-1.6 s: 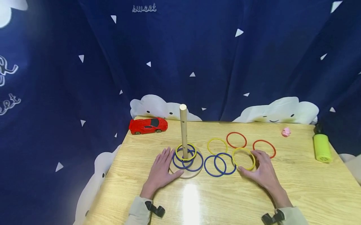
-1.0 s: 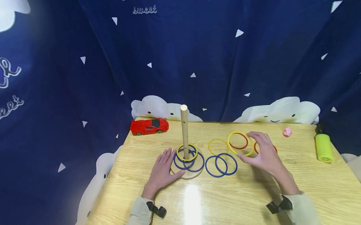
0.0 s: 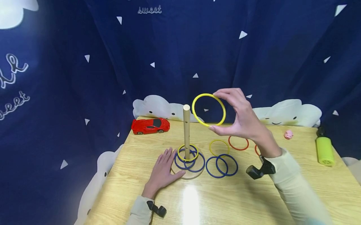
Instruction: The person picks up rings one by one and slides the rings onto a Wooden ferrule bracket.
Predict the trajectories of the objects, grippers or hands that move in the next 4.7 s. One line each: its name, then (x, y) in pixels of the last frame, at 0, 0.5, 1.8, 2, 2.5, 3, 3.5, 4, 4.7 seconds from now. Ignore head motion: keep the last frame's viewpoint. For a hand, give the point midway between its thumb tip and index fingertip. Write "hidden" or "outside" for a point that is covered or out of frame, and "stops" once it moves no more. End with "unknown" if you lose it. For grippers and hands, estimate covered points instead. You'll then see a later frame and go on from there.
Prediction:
yellow plastic ring: (209, 110) (194, 117) (193, 162) stops
right hand: (213, 112) (198, 119) (197, 161) (202, 159) (222, 160) (229, 165) stops

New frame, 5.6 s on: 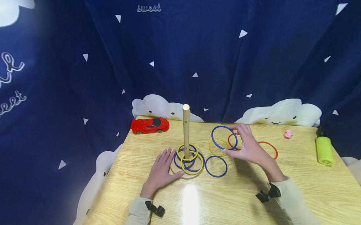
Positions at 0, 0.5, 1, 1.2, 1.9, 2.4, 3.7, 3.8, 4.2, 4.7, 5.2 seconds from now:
blue plastic ring: (225, 138) (212, 116) (195, 110) (193, 113) (191, 141) (187, 156) (184, 160) stops
right hand: (227, 139) (215, 118) (200, 112) (197, 115) (192, 142) (189, 156) (220, 168) stops

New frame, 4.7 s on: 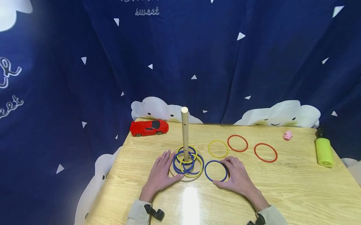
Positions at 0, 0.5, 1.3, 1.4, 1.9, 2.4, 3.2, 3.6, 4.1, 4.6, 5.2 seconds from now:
blue plastic ring: (216, 171) (217, 170) (224, 153) (224, 149) (218, 129) (207, 112) (192, 126) (191, 143) (190, 153) (186, 156) (186, 156)
right hand: (218, 172) (219, 172) (227, 154) (227, 151) (221, 130) (211, 113) (197, 127) (194, 142) (192, 151) (206, 149) (220, 152)

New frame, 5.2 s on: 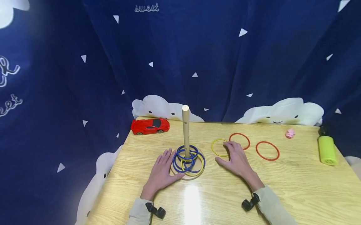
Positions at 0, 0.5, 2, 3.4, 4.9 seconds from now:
yellow plastic ring: (221, 148) (222, 148) (215, 153) (217, 158) (191, 117)
right hand: (222, 151) (227, 151) (220, 154) (219, 158) (193, 118)

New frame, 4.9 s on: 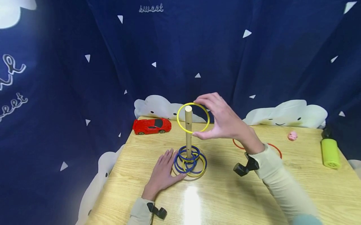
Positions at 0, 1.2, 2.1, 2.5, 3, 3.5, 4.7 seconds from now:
yellow plastic ring: (193, 118) (196, 158) stops
right hand: (196, 119) (197, 158) (242, 153) (266, 152) (274, 154) (273, 155) (271, 157)

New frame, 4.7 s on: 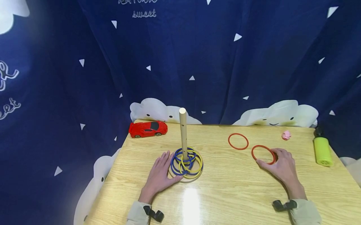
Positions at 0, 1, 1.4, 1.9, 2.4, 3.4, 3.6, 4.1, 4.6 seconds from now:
red plastic ring: (263, 155) (242, 135) (223, 120) (199, 110) (187, 133) (185, 158) stops
right hand: (266, 156) (245, 135) (227, 121) (202, 112) (191, 134) (197, 151) (209, 148) (234, 142) (240, 143)

